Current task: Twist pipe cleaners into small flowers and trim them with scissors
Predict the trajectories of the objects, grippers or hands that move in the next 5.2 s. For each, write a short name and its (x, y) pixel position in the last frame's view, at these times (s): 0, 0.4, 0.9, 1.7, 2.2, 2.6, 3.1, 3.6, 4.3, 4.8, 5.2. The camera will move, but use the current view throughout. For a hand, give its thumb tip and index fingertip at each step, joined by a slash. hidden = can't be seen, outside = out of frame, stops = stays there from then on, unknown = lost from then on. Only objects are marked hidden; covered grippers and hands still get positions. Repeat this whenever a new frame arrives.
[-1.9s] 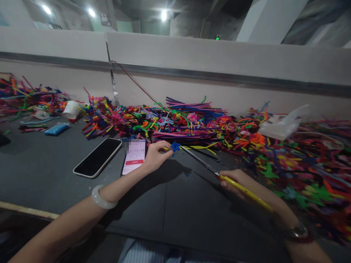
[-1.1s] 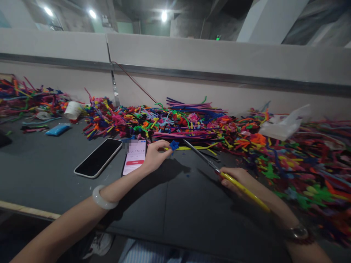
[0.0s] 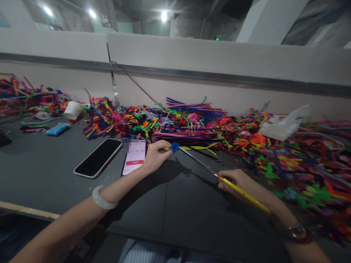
blue pipe cleaner flower: (174, 148) (175, 148) (175, 148) (174, 148) (174, 145) (200, 170) (187, 155) (174, 150) stops
scissors with yellow and red handles: (221, 179) (221, 179) (221, 180) (222, 173) (223, 176) (223, 173) (222, 169) (225, 178) (224, 180) (223, 181) (224, 178)
left hand: (172, 150)/(174, 151) (174, 151)/(174, 152) (173, 150)/(174, 153) (172, 150)/(173, 152) (173, 149)/(174, 150) (200, 178)/(201, 181) (187, 159)/(187, 161) (174, 153)/(172, 156) stops
right hand: (214, 185)/(226, 190) (214, 185)/(225, 191) (214, 186)/(225, 191) (217, 181)/(224, 184) (219, 185)/(226, 187) (216, 180)/(222, 181) (216, 176)/(222, 178) (224, 187)/(232, 194) unknown

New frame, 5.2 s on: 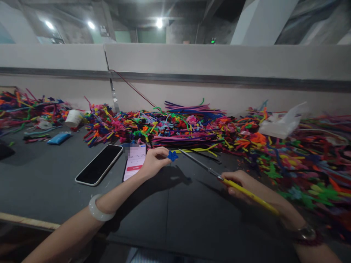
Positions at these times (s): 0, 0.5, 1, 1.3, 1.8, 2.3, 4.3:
right hand: (223, 192)/(230, 193) (235, 197)/(229, 197) (231, 199)/(236, 199) (228, 198)/(237, 198) (234, 198)/(224, 194) (229, 199)/(228, 197) (230, 199)/(232, 198)

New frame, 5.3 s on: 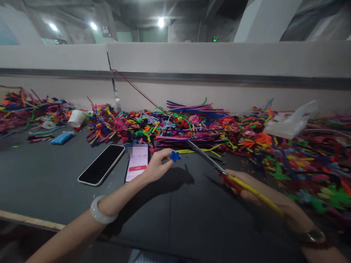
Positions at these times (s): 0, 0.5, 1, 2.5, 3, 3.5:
scissors with yellow and red handles: (230, 177) (230, 182) (231, 187) (229, 178) (230, 182) (231, 186)
left hand: (177, 158)/(181, 159) (177, 154)/(181, 158) (178, 158)/(177, 167) (176, 160)/(179, 162) (174, 159)/(174, 161) (173, 158)/(171, 162)

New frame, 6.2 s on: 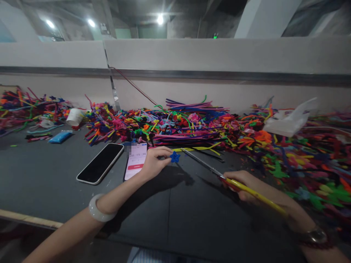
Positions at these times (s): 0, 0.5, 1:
right hand: (239, 196)/(226, 191) (236, 200)/(231, 197) (234, 199)/(236, 196)

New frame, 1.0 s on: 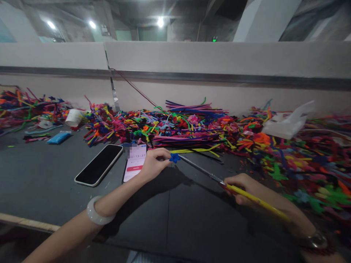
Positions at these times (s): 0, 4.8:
scissors with yellow and red handles: (228, 186) (231, 176)
right hand: (233, 202)/(235, 199) (232, 187)/(232, 190)

